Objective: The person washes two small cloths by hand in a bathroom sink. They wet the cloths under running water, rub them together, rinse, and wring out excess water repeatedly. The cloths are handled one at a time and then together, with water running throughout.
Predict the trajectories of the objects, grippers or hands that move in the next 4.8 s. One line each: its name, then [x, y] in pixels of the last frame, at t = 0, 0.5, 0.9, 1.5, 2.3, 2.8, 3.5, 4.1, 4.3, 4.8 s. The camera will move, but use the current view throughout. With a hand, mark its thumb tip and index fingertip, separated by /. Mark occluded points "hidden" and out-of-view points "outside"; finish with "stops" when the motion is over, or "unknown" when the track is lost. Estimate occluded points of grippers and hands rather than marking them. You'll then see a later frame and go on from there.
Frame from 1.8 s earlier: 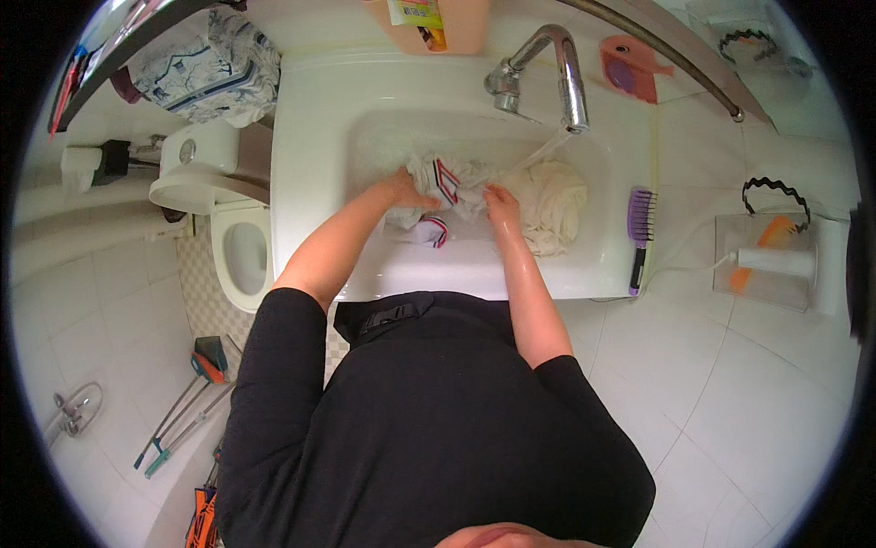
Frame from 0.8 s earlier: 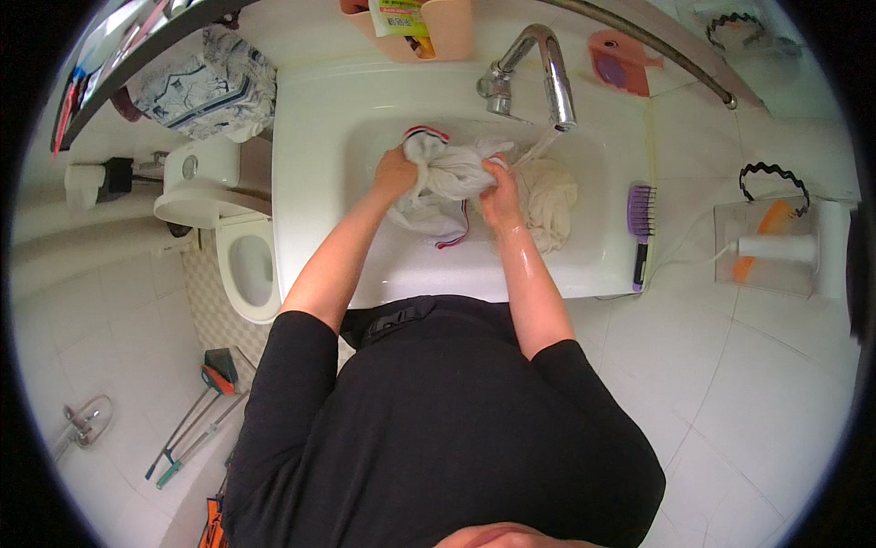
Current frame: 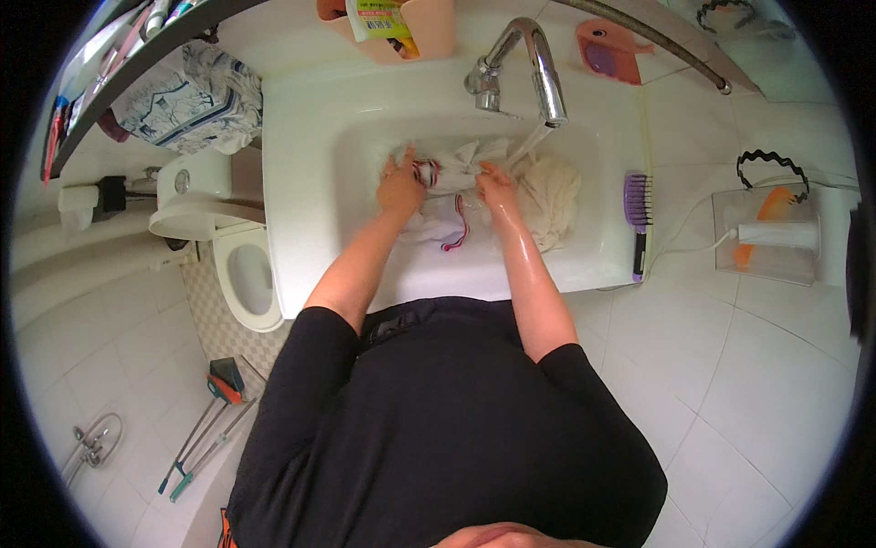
white cloth with red and navy striped trim: [443, 192] [488, 192] [437, 182] [481, 186] [450, 191] [496, 194] [451, 192] [479, 173] [484, 189] [463, 185]
left hand: [411, 177]/[409, 148] [501, 217]/[501, 187] [415, 158]/[398, 154] [499, 240]/[515, 213] [427, 204]/[413, 161] [508, 225]/[503, 185] [423, 198]/[403, 168] [476, 198]/[476, 164] [511, 252]/[524, 226] [419, 192]/[417, 174]
right hand: [475, 175]/[479, 164] [491, 157]/[473, 151] [506, 149]/[494, 142] [477, 164]/[462, 163] [505, 164]/[507, 154] [494, 164]/[469, 157] [499, 177]/[507, 166] [457, 212]/[480, 171] [465, 208]/[473, 179] [467, 170]/[457, 155]

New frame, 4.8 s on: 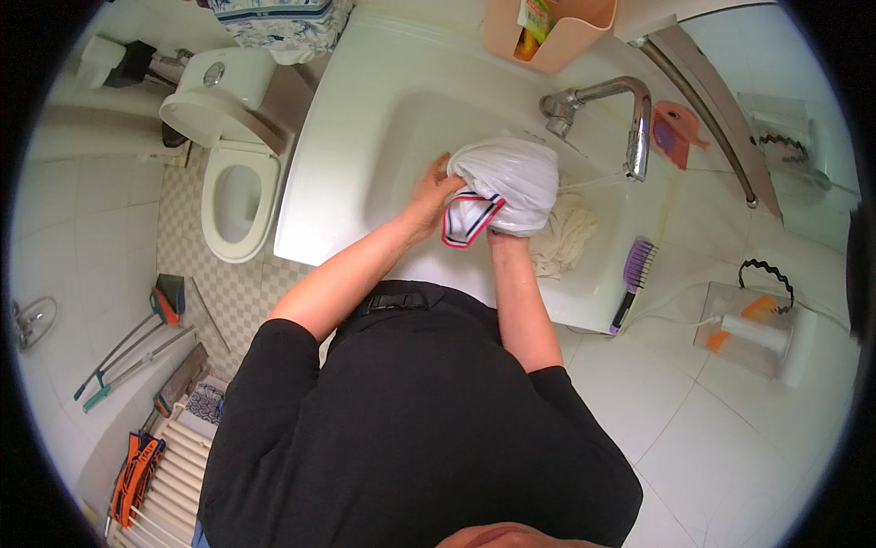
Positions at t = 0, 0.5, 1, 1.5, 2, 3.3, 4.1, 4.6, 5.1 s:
white cloth with red and navy striped trim: [501, 189] [488, 176] [497, 171] [499, 178] [441, 113] [389, 38] stops
plain cream cloth: [564, 234] [564, 234] [564, 234] [564, 234] [564, 234] [545, 224] [590, 232] [505, 182] [486, 186]
left hand: [469, 179]/[467, 161] [452, 137]/[474, 140] [493, 149]/[495, 142] [504, 171]/[506, 140] [427, 80]/[412, 75] [422, 152]/[422, 133] [515, 199]/[511, 190] [459, 153]/[464, 124] [451, 194]/[460, 167]
right hand: [516, 177]/[510, 160] [479, 208]/[560, 161] [515, 188]/[529, 170] [513, 169]/[489, 153] [526, 210]/[525, 200] [564, 229]/[591, 216] [613, 266]/[632, 240] [550, 192]/[559, 174] [475, 205]/[490, 183]

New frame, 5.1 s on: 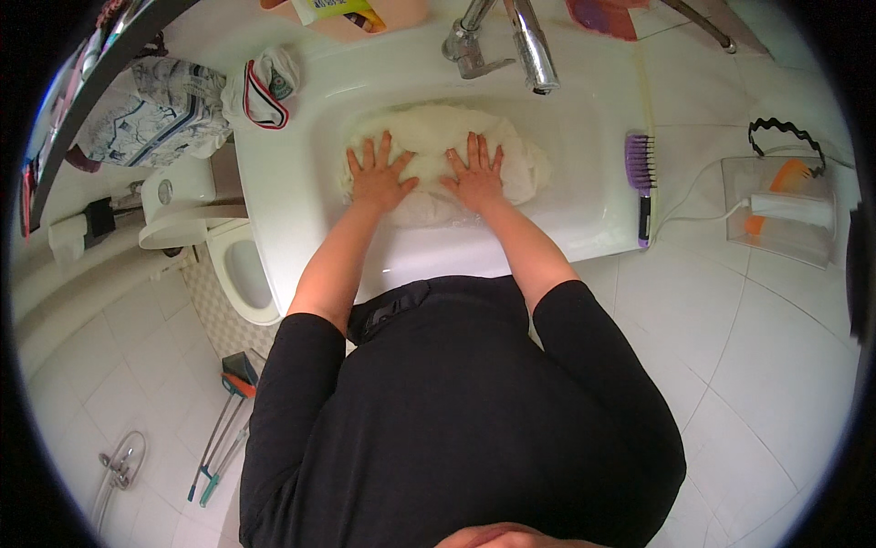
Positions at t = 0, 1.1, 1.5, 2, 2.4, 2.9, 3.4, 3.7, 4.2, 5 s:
plain cream cloth: [438, 159] [446, 175] [447, 176] [439, 155] [431, 159] [492, 152] [481, 150] [502, 156] [565, 165] [432, 164]
left hand: [413, 181]/[409, 151] [388, 190]/[389, 176] [391, 205]/[398, 185] [376, 140]/[371, 125] [378, 157]/[378, 154] [454, 182]/[452, 165] [464, 196]/[456, 170] [459, 195]/[452, 165] [465, 157]/[461, 147] [376, 152]/[369, 138]
right hand: [444, 178]/[448, 148] [502, 185]/[499, 174] [496, 199]/[493, 174] [491, 129]/[495, 116] [486, 150]/[488, 143] [583, 133]/[584, 129] [464, 178]/[459, 158] [604, 145]/[598, 120] [732, 171]/[703, 122] [470, 143]/[473, 127]

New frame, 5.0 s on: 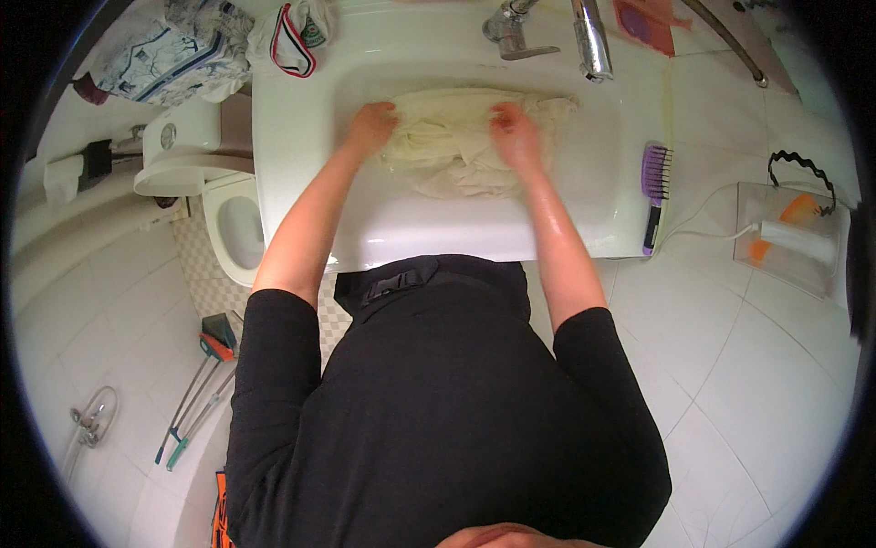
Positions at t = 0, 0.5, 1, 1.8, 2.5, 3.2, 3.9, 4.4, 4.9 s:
plain cream cloth: [454, 140] [467, 147] [532, 154] [492, 147] [475, 129] [610, 83] [455, 128] [453, 117] [496, 129]
left hand: [396, 120]/[391, 106] [404, 127]/[404, 121] [426, 122]/[428, 108] [411, 113]/[421, 79] [438, 141]/[443, 107] outside [420, 166]/[439, 122] [417, 124]/[413, 101] [493, 158]/[475, 78]
right hand: [495, 126]/[500, 110] [524, 122]/[522, 115] [684, 156]/[685, 136] [584, 152]/[578, 128] [467, 143]/[466, 123] [809, 274]/[822, 203] [468, 172]/[458, 141] [500, 131]/[496, 117] [532, 125]/[521, 102]

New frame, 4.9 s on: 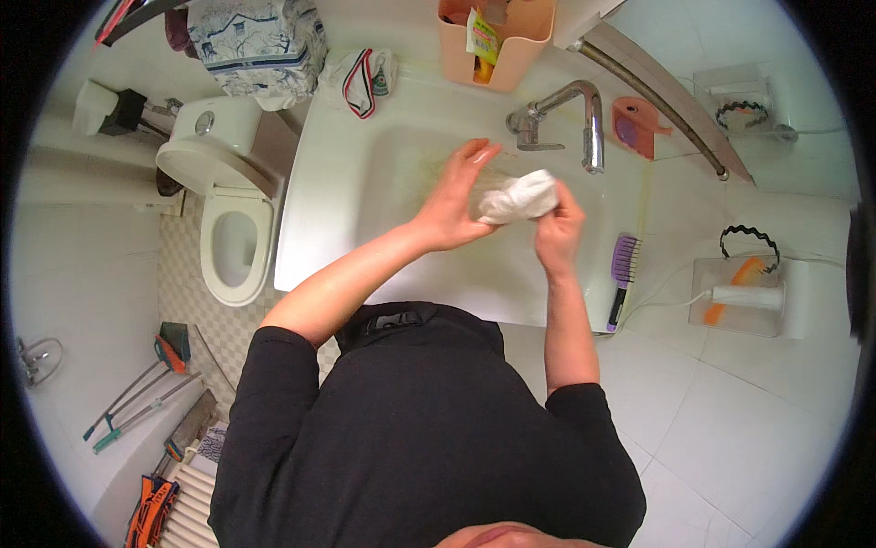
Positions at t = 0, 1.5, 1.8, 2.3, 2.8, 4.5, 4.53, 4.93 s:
plain cream cloth: [509, 199] [478, 220] [502, 208] [467, 211] [497, 225] [432, 207] [434, 206] [487, 221]
left hand: [502, 222]/[503, 157] [480, 246]/[504, 217] [511, 239]/[510, 207] [444, 219]/[437, 191] [509, 286]/[536, 260] [419, 208]/[406, 175] [418, 205]/[405, 165] [492, 271]/[513, 243]
right hand: [536, 201]/[533, 181] [514, 199]/[498, 193] [509, 191]/[490, 180] [534, 208]/[524, 199] [525, 200]/[497, 187] [499, 213]/[491, 211] [499, 212]/[490, 211] [508, 190]/[476, 176]

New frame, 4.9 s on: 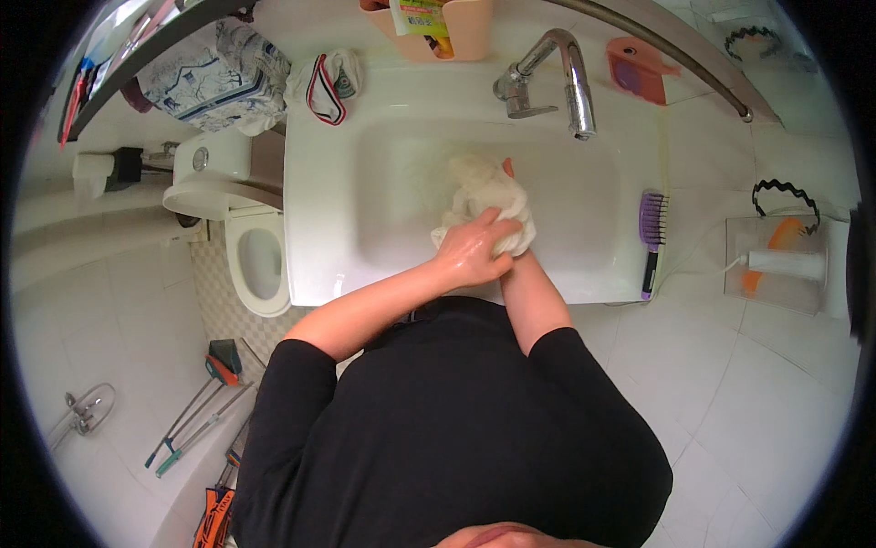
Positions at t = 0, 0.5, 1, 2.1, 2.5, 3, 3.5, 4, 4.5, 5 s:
plain cream cloth: [490, 203] [457, 193] [479, 182] [470, 191] [475, 189] [478, 184] [474, 175] [523, 206] [530, 173] [512, 159]
left hand: [502, 257]/[520, 223] [445, 164]/[444, 167] [461, 198]/[465, 162] [450, 210]/[453, 164] [453, 205]/[450, 160] [461, 195]/[454, 158] [486, 193]/[488, 147] [559, 284]/[588, 277] [501, 203]/[467, 150] [487, 159]/[487, 138]
right hand: [509, 163]/[472, 155] [533, 161]/[531, 150] [520, 180]/[503, 173] [480, 182]/[486, 154] [466, 187]/[470, 164] [471, 185]/[479, 168] [487, 216]/[516, 167] [513, 216]/[545, 180] [552, 162]/[531, 137] [524, 172]/[517, 154]

